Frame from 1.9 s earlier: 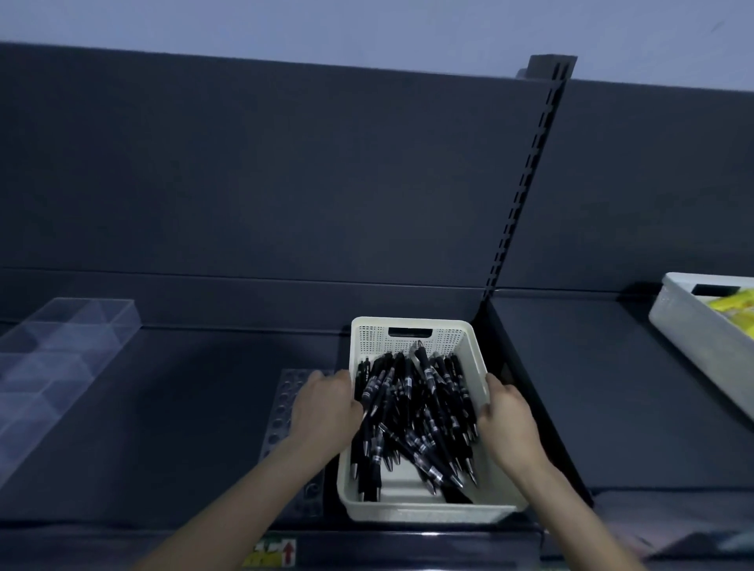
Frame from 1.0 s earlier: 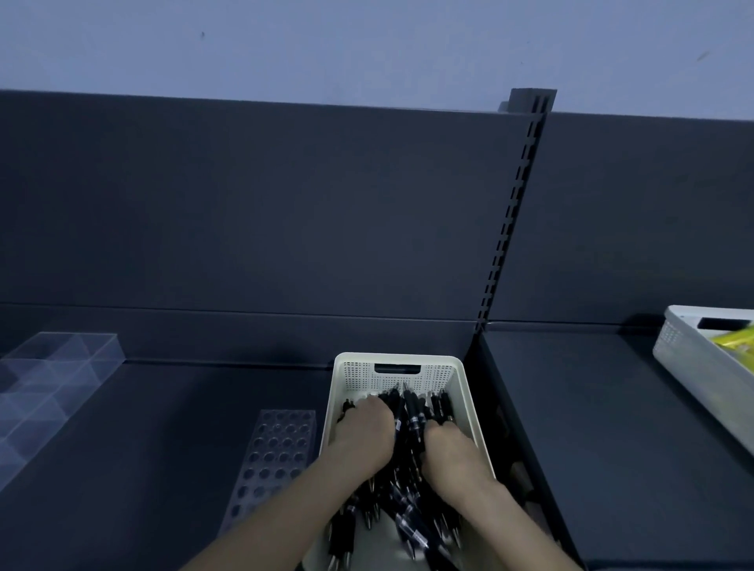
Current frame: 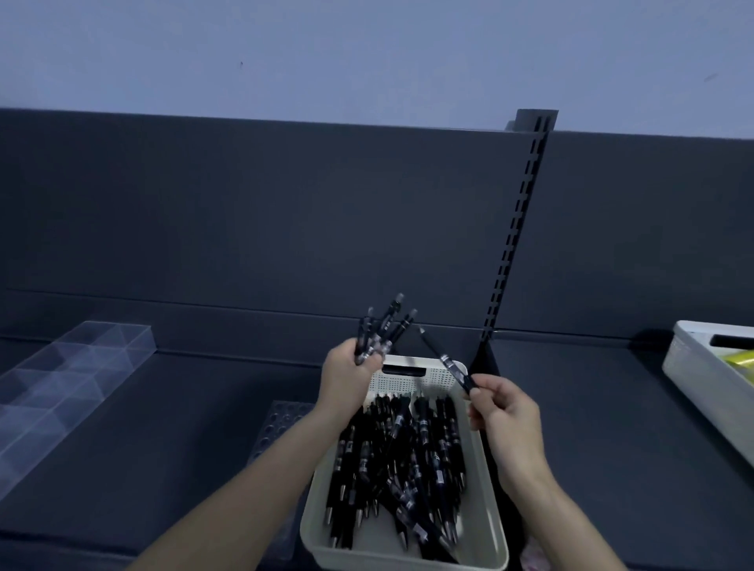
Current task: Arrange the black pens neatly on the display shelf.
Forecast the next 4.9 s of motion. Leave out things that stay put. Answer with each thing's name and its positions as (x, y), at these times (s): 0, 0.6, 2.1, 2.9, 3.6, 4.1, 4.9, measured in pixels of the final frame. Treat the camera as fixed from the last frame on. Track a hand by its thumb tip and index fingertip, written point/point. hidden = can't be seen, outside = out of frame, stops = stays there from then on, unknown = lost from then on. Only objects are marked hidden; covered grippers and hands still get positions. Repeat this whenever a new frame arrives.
black pen: (448, 363) (373, 361) (284, 383) (268, 380) stops
black pen: (395, 337) (275, 344) (209, 396) (230, 389) (277, 376) (288, 365) (281, 383)
black pen: (384, 326) (264, 335) (203, 383) (217, 370) (243, 369) (218, 380) (217, 376)
black pen: (362, 344) (246, 356) (184, 414) (192, 410) (217, 405) (192, 417) (186, 417)
left hand: (380, 357)/(386, 353) (265, 369)/(271, 362) (208, 410)/(212, 413) (232, 405)/(228, 401) (250, 402)/(251, 405) (223, 399)/(208, 412) (220, 395)/(220, 404)
right hand: (472, 390)/(467, 378) (378, 350)/(378, 347) (276, 388)/(283, 382) (257, 376)/(253, 379) (290, 366)/(294, 369) (291, 355)/(299, 356) (287, 383)/(300, 361)

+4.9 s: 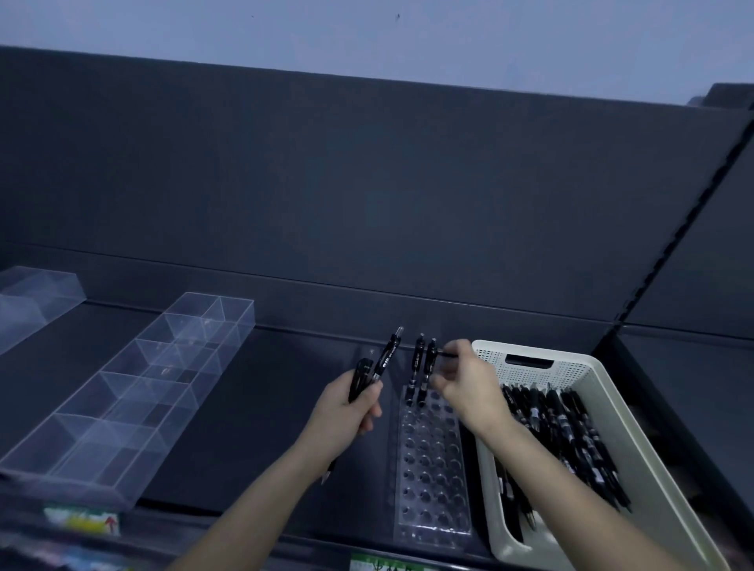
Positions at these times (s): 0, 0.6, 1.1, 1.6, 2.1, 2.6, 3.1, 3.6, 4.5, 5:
black pen: (383, 363) (466, 366) (449, 365) (441, 371) stops
black pen: (352, 403) (391, 382) (376, 384) (380, 391) (426, 391) (476, 358) (455, 374) stops
black pen: hidden hidden hidden hidden hidden hidden hidden hidden (552, 406) (537, 375)
left hand: (378, 381)/(382, 391) (411, 374)/(413, 389) (372, 392)/(386, 390) (380, 391)/(390, 369) (429, 395)/(431, 388) (439, 447)/(433, 413) (439, 447)/(434, 417) (441, 405)/(435, 409) (544, 442)/(546, 434) (535, 404)/(546, 411)
right hand: (433, 371)/(440, 348) (472, 352)/(474, 357) (449, 356)/(454, 353) (442, 367)/(448, 362) (436, 365)/(445, 375) (479, 345)/(485, 351) (456, 363)/(465, 367) (527, 371)/(525, 361) (572, 455)/(575, 440) (581, 432)/(575, 421)

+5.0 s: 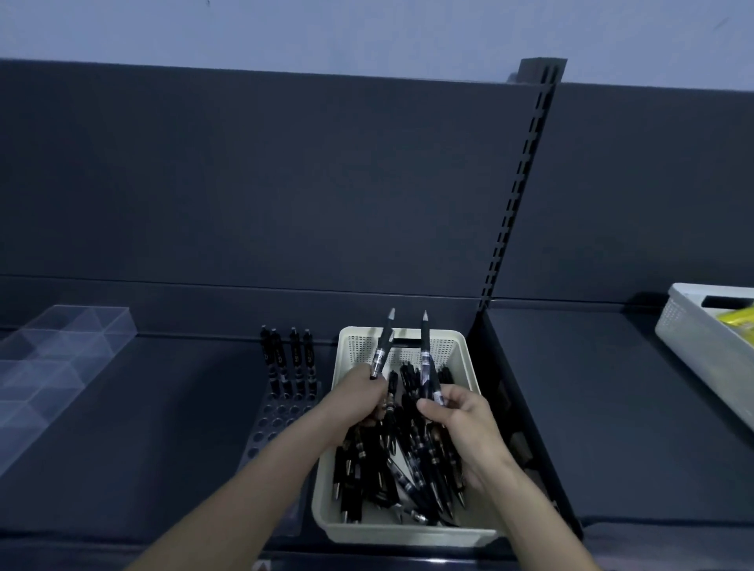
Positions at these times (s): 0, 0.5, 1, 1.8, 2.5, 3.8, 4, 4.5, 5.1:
black pen: (431, 383) (385, 382) (354, 384) (302, 358) (275, 367) stops
black pen: (425, 357) (377, 354) (281, 374) (208, 397) (200, 397) (297, 365) (294, 365) (282, 374) (288, 369)
black pen: hidden (359, 356) (257, 378) (187, 398) (181, 398) (211, 404) (203, 410) (191, 410) (208, 399)
black pen: (381, 356) (349, 349) (245, 369) (174, 395) (171, 395) (203, 401) (195, 406) (185, 407) (191, 396)
left hand: (381, 384)/(385, 389) (374, 370)/(372, 380) (272, 385)/(275, 395) (199, 404)/(204, 411) (193, 406)/(195, 410) (218, 407)/(230, 409) (210, 412)/(222, 414) (202, 411)/(211, 421) (208, 410)/(215, 410)
right hand: (415, 406)/(413, 397) (375, 391)/(372, 410) (351, 378)/(330, 364) (288, 366)/(283, 366) (264, 373)/(277, 385) (292, 371)/(291, 385) (290, 365)/(289, 381) (279, 380)/(282, 390) (279, 382)/(293, 389)

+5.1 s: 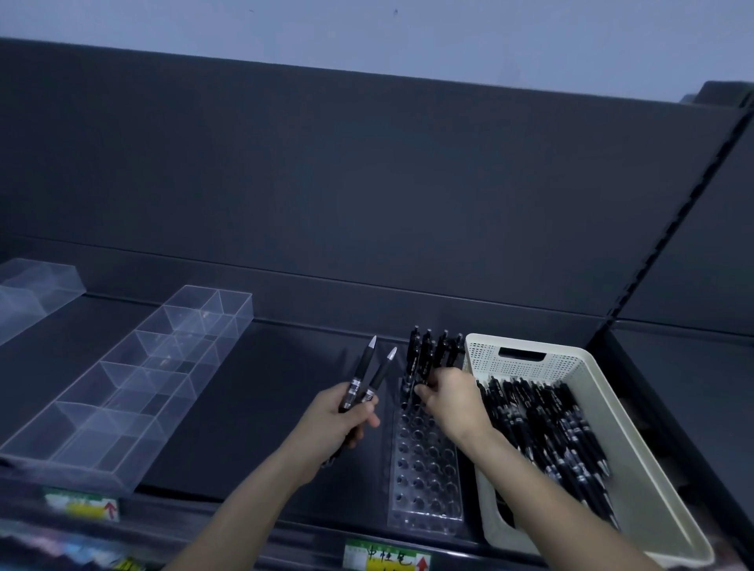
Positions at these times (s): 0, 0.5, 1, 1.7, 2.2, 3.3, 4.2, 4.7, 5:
black pen: (370, 392) (420, 388) (428, 374) (475, 349) (440, 368) hidden (436, 371) stops
black pen: (355, 387) (400, 382) (418, 368) (400, 366) (386, 393) (429, 391) (454, 372) stops
left hand: (369, 403)/(378, 403) (418, 399)/(425, 404) (386, 326)/(428, 370) (410, 374)/(419, 371) (393, 399)/(402, 397) (436, 400)/(441, 411) (429, 430)/(428, 415) (442, 405)/(430, 415) (510, 398)/(501, 405)
right hand: (419, 382)/(428, 390) (448, 364)/(454, 331) (439, 400)/(438, 382) (458, 380)/(461, 366) (430, 374)/(439, 382) (439, 364)/(448, 374) (454, 355)/(464, 360) (478, 368)/(483, 354) (598, 397)/(586, 398)

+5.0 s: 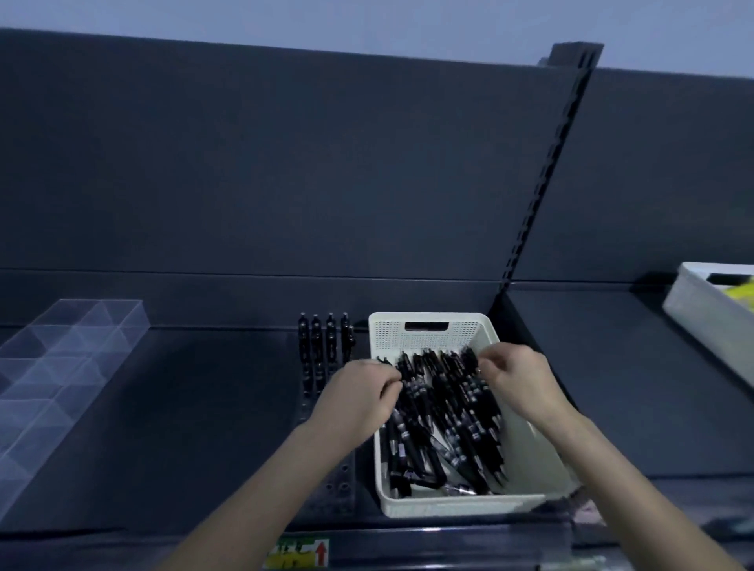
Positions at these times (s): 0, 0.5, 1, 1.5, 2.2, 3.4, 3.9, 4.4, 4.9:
black pen: hidden hidden hidden (475, 393) (413, 339) (289, 367) stops
black pen: hidden hidden hidden (407, 397) (280, 388) (220, 442) (282, 394) (326, 371) (334, 356)
black pen: hidden hidden (422, 352) (424, 323) (282, 295) (232, 354) (233, 307) (251, 375) (250, 383)
black pen: hidden hidden (410, 364) (412, 338) (270, 321) (222, 371) (231, 334) (239, 401) (237, 408)
left hand: (398, 371)/(395, 379) (443, 411)/(414, 372) (419, 370)/(420, 363) (420, 331)/(432, 331) (282, 305)/(300, 295) (235, 362)/(247, 355) (242, 314)/(248, 305) (252, 378)/(268, 371) (251, 387)/(265, 379)
right hand: (482, 358)/(476, 360) (452, 411)/(468, 393) (469, 415)/(465, 394) (460, 394)/(466, 397) (409, 332)/(399, 341) (290, 374)/(296, 381) (271, 398)/(275, 412) (314, 382)/(324, 385) (334, 360)/(330, 368)

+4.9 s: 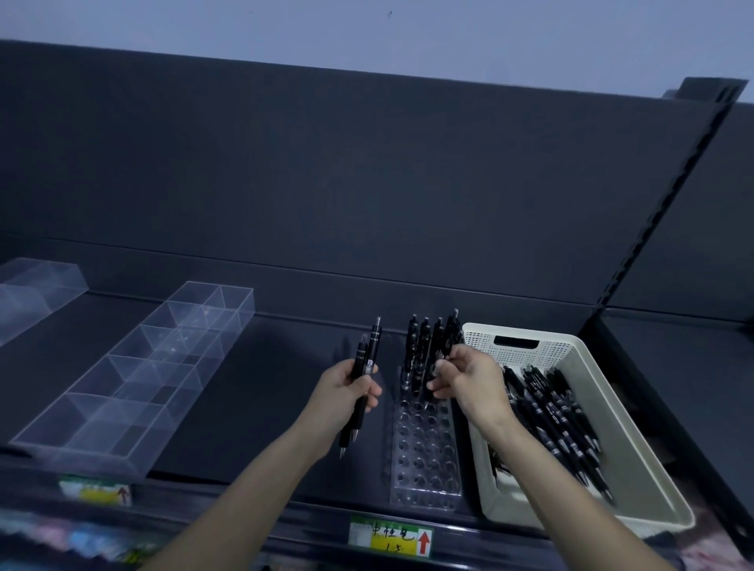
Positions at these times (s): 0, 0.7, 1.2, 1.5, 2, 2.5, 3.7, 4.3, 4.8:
black pen: (439, 359) (422, 367) stops
black pen: (368, 373) (366, 376) (403, 384) (434, 380) (460, 363) (436, 368) stops
black pen: (353, 394) (352, 394) (384, 398) (403, 400) (384, 372) (376, 393) (462, 364) (450, 369) (448, 369)
left hand: (365, 377)/(380, 371) (365, 383)/(377, 376) (409, 396)/(409, 384) (430, 400)/(436, 389) (387, 374)/(397, 381) (382, 392)/(388, 382) (422, 425)/(420, 398) (421, 428)/(420, 400) (441, 402)/(436, 390)
right hand: (439, 363)/(440, 369) (419, 374)/(426, 379) (416, 366)/(414, 371) (442, 366)/(451, 385) (463, 353)/(473, 366) (436, 364)/(446, 381) (473, 347)/(481, 357) (452, 362)/(458, 364) (490, 369)/(492, 360)

